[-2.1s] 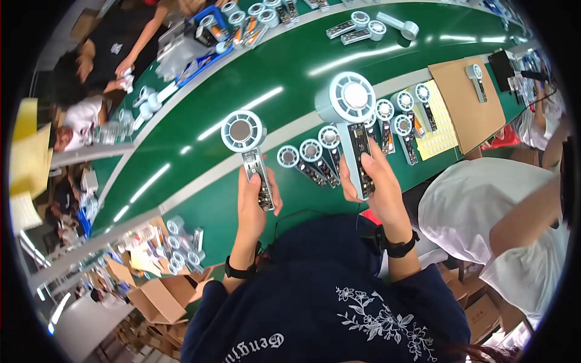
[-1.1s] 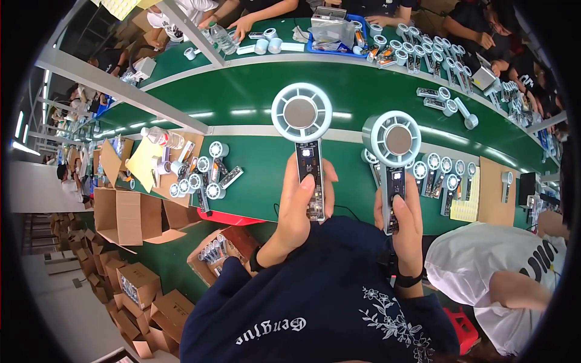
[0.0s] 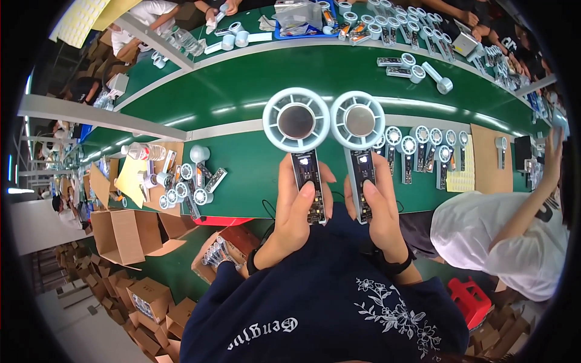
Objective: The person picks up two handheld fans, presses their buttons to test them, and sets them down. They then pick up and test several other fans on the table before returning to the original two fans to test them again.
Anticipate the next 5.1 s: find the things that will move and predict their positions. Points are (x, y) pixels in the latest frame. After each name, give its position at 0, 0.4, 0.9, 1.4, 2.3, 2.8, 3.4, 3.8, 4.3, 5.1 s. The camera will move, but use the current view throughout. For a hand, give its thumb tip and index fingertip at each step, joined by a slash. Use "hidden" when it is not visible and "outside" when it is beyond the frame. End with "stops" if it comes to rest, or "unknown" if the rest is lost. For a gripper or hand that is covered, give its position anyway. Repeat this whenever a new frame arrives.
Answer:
light blue handheld fan: (302, 150) (303, 152) (305, 157) (306, 155) (309, 152) (310, 148) (310, 148) (309, 150) (314, 137) (332, 107)
light blue handheld fan: (360, 150) (360, 150) (360, 155) (368, 155) (367, 154) (363, 149) (363, 149) (361, 150) (374, 146) (420, 123)
left hand: (308, 182)/(307, 145) (312, 183)/(314, 149) (313, 179)/(317, 155) unknown
right hand: (368, 181)/(355, 156) (370, 180)/(359, 155) (373, 175)/(362, 154) (370, 175)/(369, 153) (372, 172)/(365, 155) (370, 176)/(360, 152) (371, 170)/(360, 153) (370, 166)/(361, 152) (385, 163)/(383, 146) (426, 132)/(427, 122)

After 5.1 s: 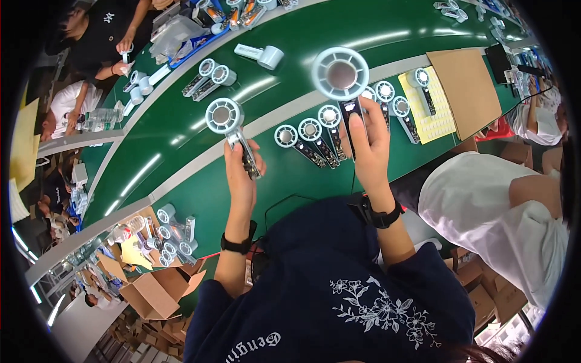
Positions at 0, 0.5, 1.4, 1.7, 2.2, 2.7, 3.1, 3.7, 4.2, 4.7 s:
light blue handheld fan: (232, 134) (280, 152) hidden hidden hidden hidden hidden (305, 177) stops
light blue handheld fan: (347, 98) (414, 92) hidden hidden hidden hidden hidden (417, 95) stops
light blue handheld fan: (188, 239) (188, 239) (195, 233) (206, 223) (212, 208) (226, 216) (220, 231) (181, 243) (209, 223) (190, 237)
light blue handheld fan: (261, 55) (261, 55) (208, 84) (183, 150) (201, 226) (205, 223) (200, 230) (195, 249) (221, 311) (202, 312)
left hand: (237, 142)/(243, 130) (281, 155)/(287, 159) (201, 239)/(194, 229) (220, 230)/(219, 220) (229, 214)/(224, 216) (243, 220)/(240, 221) (238, 234)/(238, 231) (196, 251)/(204, 236) (224, 244)/(232, 212) (210, 252)/(223, 229)
right hand: (348, 120)/(348, 102) (420, 112)/(427, 109) (242, 74)/(245, 58) (250, 104)/(240, 95) (259, 196)/(245, 204) (251, 192)/(252, 167) (248, 190)/(246, 181) (245, 226)/(243, 220) (294, 228)/(280, 213) (272, 230)/(261, 215)

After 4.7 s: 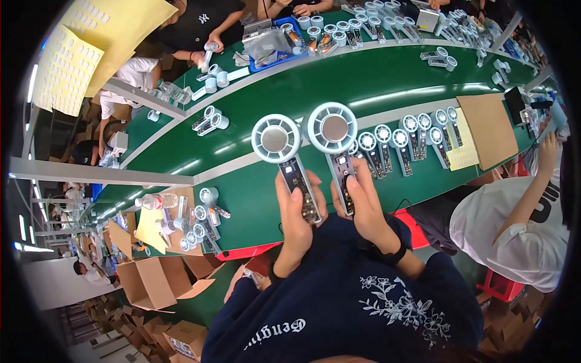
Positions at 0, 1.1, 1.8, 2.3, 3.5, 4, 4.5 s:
light blue handheld fan: (286, 162) (317, 151) (312, 165) (306, 173) (440, 136) (406, 124) (304, 183)
light blue handheld fan: (338, 152) (344, 148) (341, 157) (343, 165) (484, 155) (473, 136) (391, 176)
left hand: (293, 186)/(305, 175) (308, 177)/(319, 170) (312, 188)/(316, 174) (310, 193)/(305, 168) (421, 149)/(421, 129) (388, 131)/(394, 125) (307, 187)/(307, 188)
right hand: (351, 176)/(340, 169) (354, 177)/(346, 166) (355, 181)/(343, 161) (355, 187)/(342, 168) (476, 178)/(479, 160) (475, 155)/(466, 139) (390, 188)/(389, 188)

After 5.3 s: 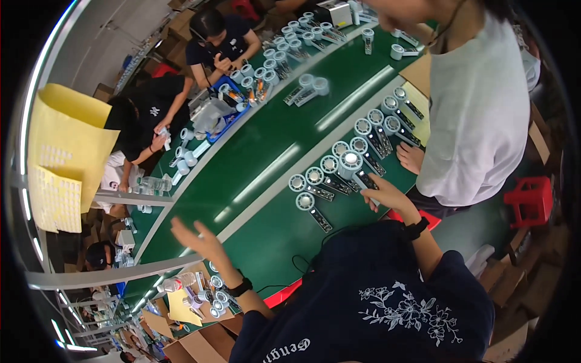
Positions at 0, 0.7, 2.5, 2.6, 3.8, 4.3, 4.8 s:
light blue handheld fan: (358, 172) (380, 163) hidden hidden hidden hidden hidden
light blue handheld fan: (368, 40) (368, 40) (368, 40) (368, 40) (304, 56) (231, 148) (230, 227)
light blue handheld fan: (402, 52) (402, 52) (402, 52) (402, 52) (342, 46) (295, 141) (281, 180)
left hand: (196, 223)/(176, 219) (279, 216)/(266, 208) (291, 211)/(277, 200) (290, 208)/(279, 198) (320, 115)/(319, 117) (277, 197)/(279, 185) (263, 241)/(261, 215)
right hand: (361, 192)/(362, 187) (380, 182)/(383, 172) unknown

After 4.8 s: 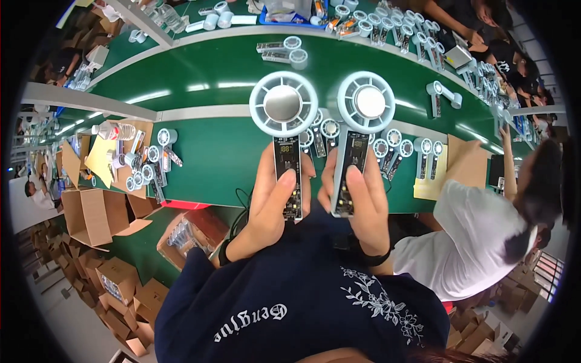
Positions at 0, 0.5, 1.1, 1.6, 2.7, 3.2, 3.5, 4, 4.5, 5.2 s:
light blue handheld fan: (286, 136) (256, 153) (257, 175) (279, 174) (286, 173) (292, 176) (289, 185) (291, 196) (305, 193) (383, 165)
light blue handheld fan: (360, 134) (332, 157) (325, 169) (347, 177) (342, 176) (344, 178) (346, 183) (350, 195) (351, 192) (396, 180)
left hand: (285, 171)/(293, 138) (266, 184)/(280, 151) (262, 200)/(273, 165) (273, 199)/(283, 153) (287, 202)/(289, 165) (290, 201)/(296, 167) (289, 200)/(295, 169) (293, 212)/(296, 169) (300, 205)/(308, 179) (364, 178)/(368, 160)
right hand: (354, 170)/(341, 141) (330, 193)/(321, 162) (323, 204)/(316, 171) (341, 211)/(334, 174) (341, 209)/(328, 179) (343, 210)/(330, 179) (346, 204)/(335, 173) (340, 213)/(340, 183) (341, 210)/(344, 180) (385, 194)/(385, 173)

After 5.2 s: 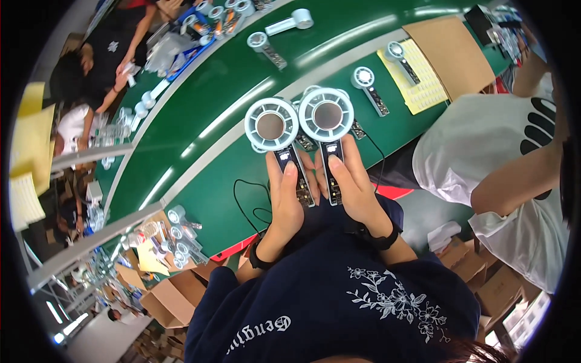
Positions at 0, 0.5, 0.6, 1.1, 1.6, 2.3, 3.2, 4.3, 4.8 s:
light blue handheld fan: (279, 145) (327, 106) (325, 108) (346, 110) (350, 128) hidden hidden hidden hidden
light blue handheld fan: (329, 136) (363, 104) (359, 99) (352, 82) hidden hidden hidden hidden hidden
light blue handheld fan: (265, 49) (265, 49) (265, 49) (265, 49) (265, 49) (225, 81) (293, 138) (211, 155) (209, 173)
light blue handheld fan: (292, 22) (292, 22) (292, 22) (292, 22) (292, 22) (258, 31) (393, 165) (233, 191) (231, 165)
left hand: (290, 162)/(293, 136) (341, 117)/(335, 115) (340, 118)/(332, 114) (354, 116)/(342, 112) (361, 131)/(361, 131) (242, 89)/(231, 96) (309, 164)/(307, 157) (250, 168)/(242, 151) (218, 194)/(227, 161)
right hand: (332, 157)/(323, 133) (364, 120)/(369, 115) (362, 118)/(367, 111) (349, 59)/(349, 53) (255, 43)/(263, 58) (277, 28)/(272, 34) (438, 188)/(367, 181) (272, 191)/(268, 179) (284, 159)/(269, 153)

